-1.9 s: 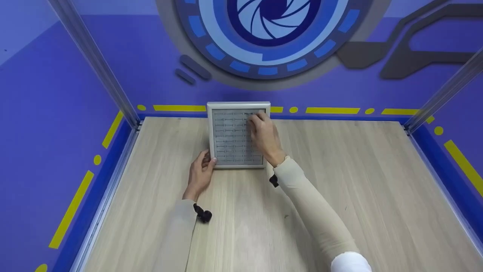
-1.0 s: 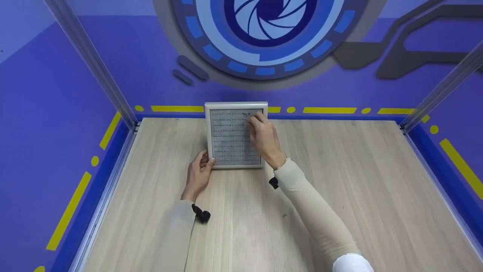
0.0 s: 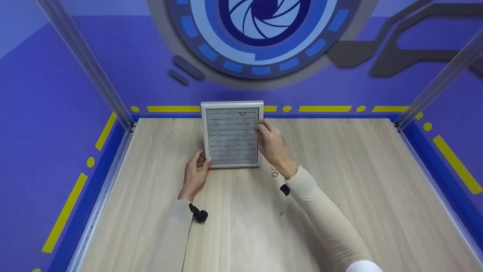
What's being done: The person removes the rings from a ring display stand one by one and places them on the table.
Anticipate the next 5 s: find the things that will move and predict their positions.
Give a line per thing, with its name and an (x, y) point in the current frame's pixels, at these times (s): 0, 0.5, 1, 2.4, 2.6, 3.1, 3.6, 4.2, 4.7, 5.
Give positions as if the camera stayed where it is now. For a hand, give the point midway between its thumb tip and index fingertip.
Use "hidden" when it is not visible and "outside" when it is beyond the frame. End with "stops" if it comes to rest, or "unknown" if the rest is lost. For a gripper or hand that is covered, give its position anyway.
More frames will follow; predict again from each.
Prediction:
thin silver ring: (254, 127) (265, 134) (274, 141) (281, 160) (281, 164) (281, 172) (281, 173) (282, 174) hidden hidden
right hand: (259, 132) (269, 137) (279, 145) (287, 166) (286, 169) (286, 174) (286, 175) (286, 177) (284, 171) (277, 162)

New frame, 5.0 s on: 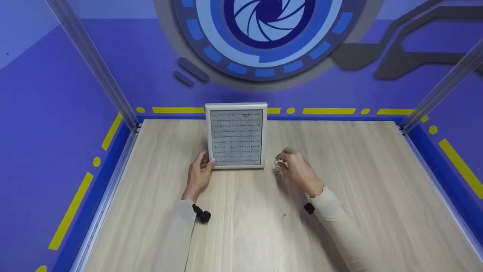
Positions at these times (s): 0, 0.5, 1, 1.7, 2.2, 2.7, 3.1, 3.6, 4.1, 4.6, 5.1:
dark ornate ring: (245, 116) (245, 116) (245, 116) (246, 115) (245, 115) (246, 115) (248, 118) (255, 124) (267, 135) (275, 145) (285, 155)
right hand: (281, 164) (266, 143) (254, 126) (249, 118) (250, 118) (251, 119) (253, 123) (259, 128) (269, 139) (279, 150) (288, 162)

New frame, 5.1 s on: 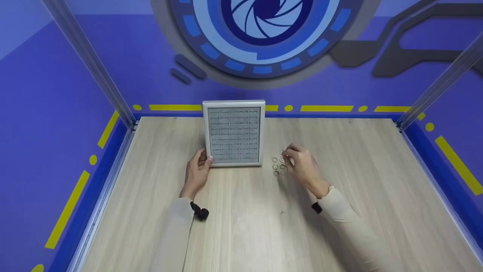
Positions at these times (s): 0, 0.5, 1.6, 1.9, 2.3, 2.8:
dark ornate ring: (283, 153) (290, 164) (290, 172) stops
right hand: (286, 159) (292, 168) (294, 175) stops

